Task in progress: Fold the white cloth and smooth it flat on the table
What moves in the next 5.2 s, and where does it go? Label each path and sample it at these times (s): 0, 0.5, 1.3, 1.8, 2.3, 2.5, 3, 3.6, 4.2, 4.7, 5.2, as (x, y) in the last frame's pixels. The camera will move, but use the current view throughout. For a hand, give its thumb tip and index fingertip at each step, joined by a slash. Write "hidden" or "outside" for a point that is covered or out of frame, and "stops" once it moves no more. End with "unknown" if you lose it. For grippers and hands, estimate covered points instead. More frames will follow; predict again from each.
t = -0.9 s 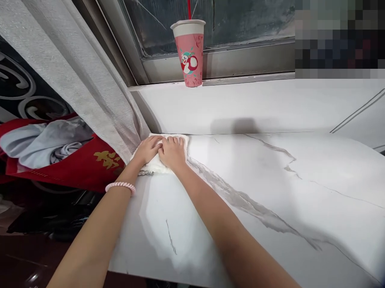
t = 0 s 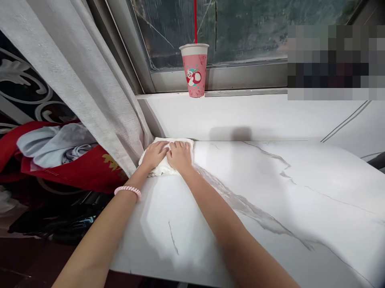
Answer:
white folded cloth: (167, 157) (155, 190) (170, 258) (194, 185) (199, 160) (199, 159) (203, 166) (224, 214) (237, 203) (234, 156) (237, 154)
left hand: (167, 148)/(170, 144) (154, 178)/(158, 169) (168, 232)/(176, 210) (193, 170)/(195, 164) (198, 149)/(199, 145) (198, 149)/(199, 144) (201, 154)/(201, 149) (221, 196)/(216, 182) (237, 184)/(230, 169) (238, 144)/(236, 140) (237, 142)/(237, 137)
right hand: (170, 149)/(170, 147) (155, 184)/(159, 175) (174, 248)/(170, 230) (198, 177)/(193, 171) (203, 152)/(198, 149) (204, 151)/(199, 148) (208, 157)/(202, 154) (232, 201)/(222, 192) (246, 186)/(237, 174) (242, 142)/(238, 139) (244, 141)/(239, 137)

